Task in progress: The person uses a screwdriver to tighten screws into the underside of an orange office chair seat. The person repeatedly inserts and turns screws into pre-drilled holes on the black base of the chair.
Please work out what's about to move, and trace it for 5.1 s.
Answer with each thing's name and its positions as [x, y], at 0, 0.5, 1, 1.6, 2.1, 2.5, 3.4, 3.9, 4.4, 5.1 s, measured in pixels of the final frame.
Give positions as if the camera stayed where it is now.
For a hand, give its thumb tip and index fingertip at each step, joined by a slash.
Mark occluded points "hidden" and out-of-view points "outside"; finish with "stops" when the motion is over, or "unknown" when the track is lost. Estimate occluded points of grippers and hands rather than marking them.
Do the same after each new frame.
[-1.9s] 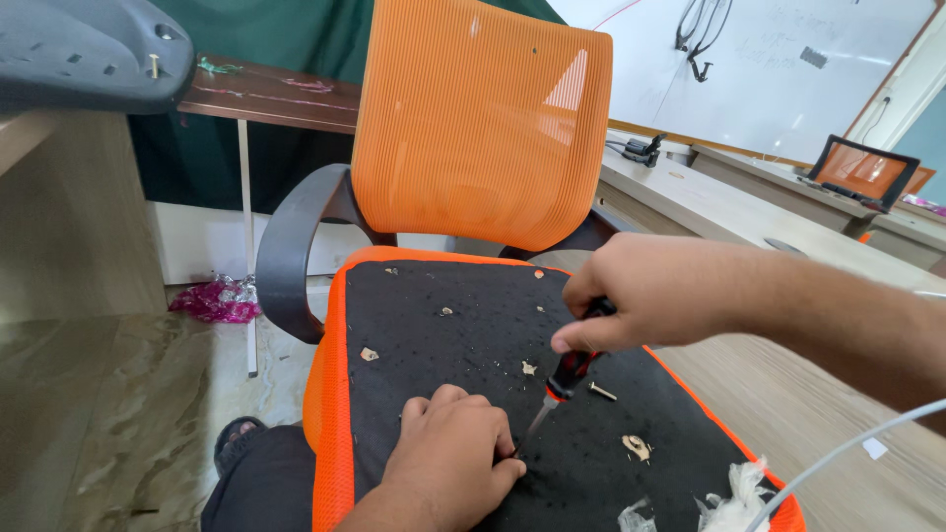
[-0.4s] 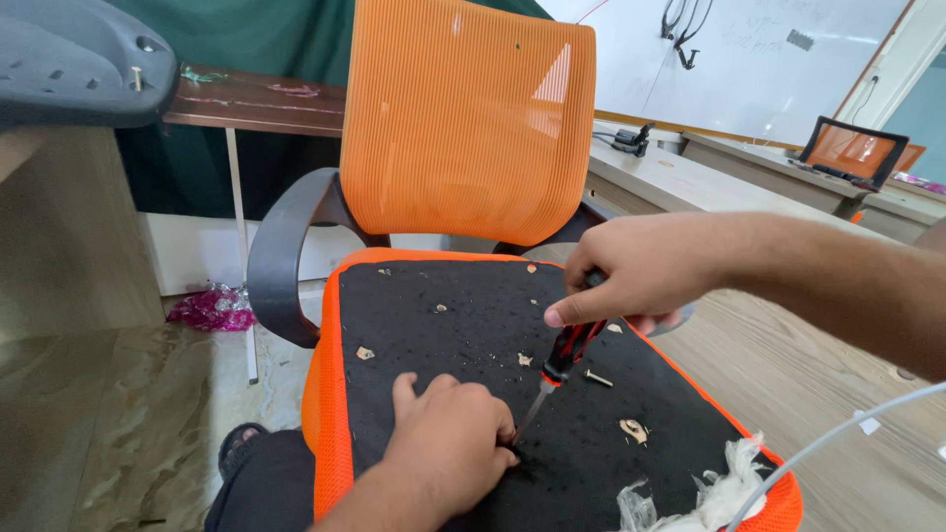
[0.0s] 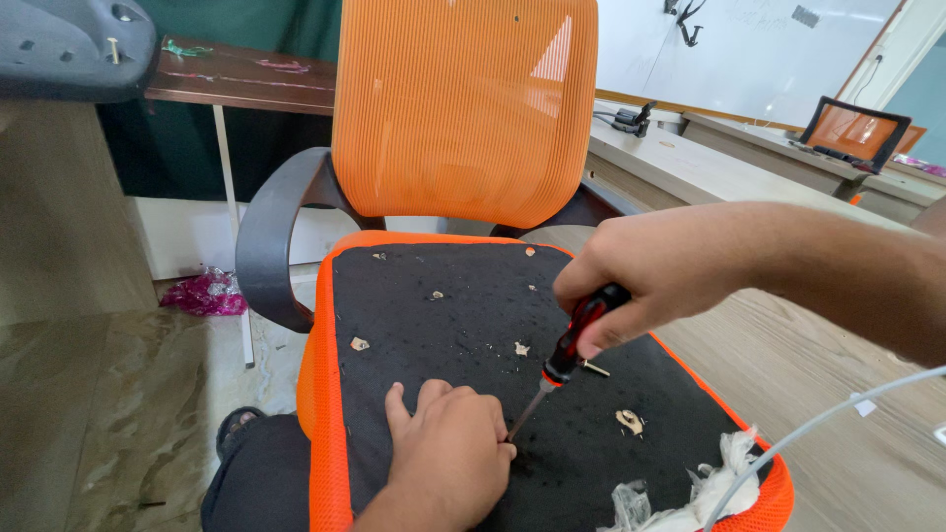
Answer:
red and black screwdriver: [565, 358] [562, 351] [566, 352] [559, 350] [551, 352] [556, 359] [553, 346] [565, 351] [564, 358] [556, 340]
right hand: [584, 361]/[603, 329] [560, 327]/[554, 292] [567, 339]/[603, 324] [537, 300]/[587, 321] [536, 322]/[565, 319] [605, 249]/[603, 293] [597, 235]/[566, 311] [639, 225]/[585, 322] [641, 252]/[585, 316] [642, 242]/[573, 285]

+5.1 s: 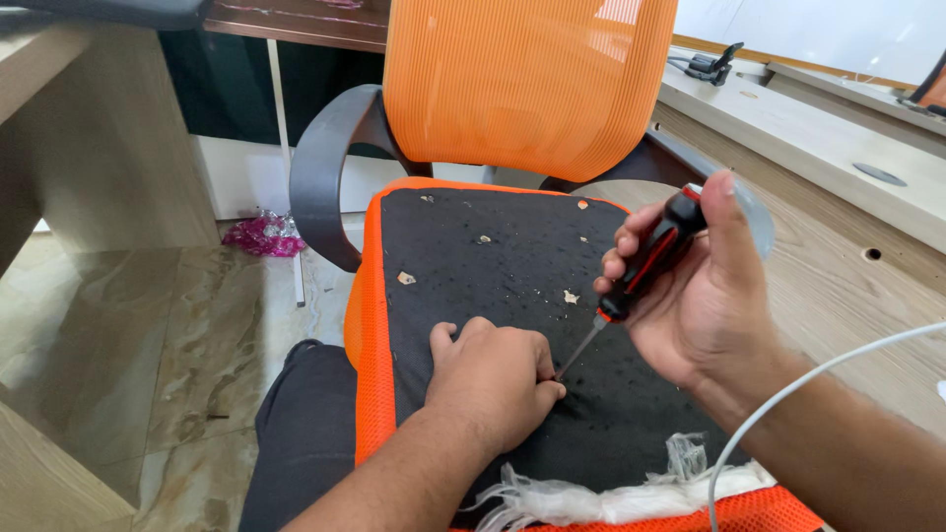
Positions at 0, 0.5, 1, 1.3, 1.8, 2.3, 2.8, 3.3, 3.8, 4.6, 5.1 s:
red and black screwdriver: [625, 288] [630, 300] [618, 293] [630, 294] [633, 305] [627, 295] [628, 298] [624, 297] [640, 303] [655, 309] [620, 294]
right hand: [742, 178]/[649, 229] [731, 185]/[658, 275] [711, 187]/[638, 254] [773, 184]/[641, 257] [739, 182]/[652, 275] [748, 200]/[642, 251] [755, 203]/[637, 271] [755, 201]/[627, 282] [777, 206]/[650, 291] [717, 218]/[657, 284] [685, 208]/[623, 297]

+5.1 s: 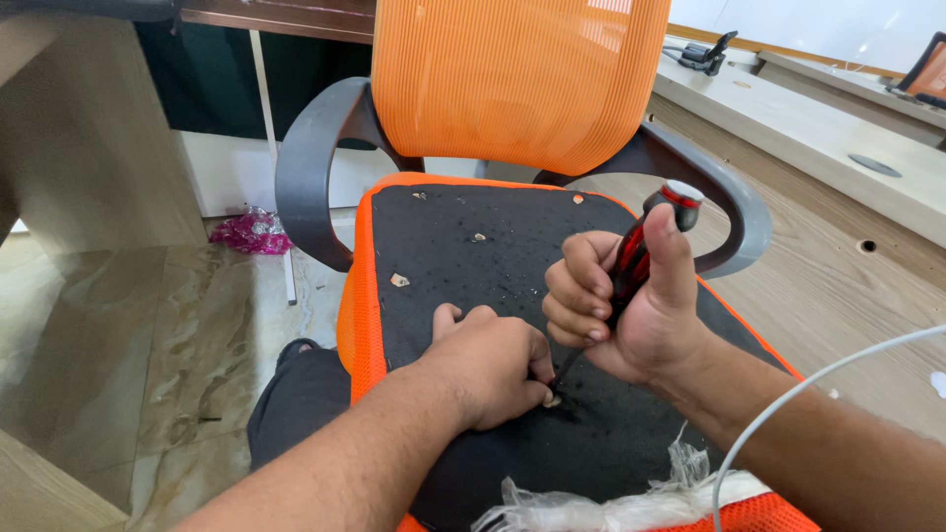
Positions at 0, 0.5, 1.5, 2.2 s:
right hand: [683, 204]/[620, 293] [665, 192]/[626, 268] [661, 204]/[619, 271] [659, 210]/[600, 267]

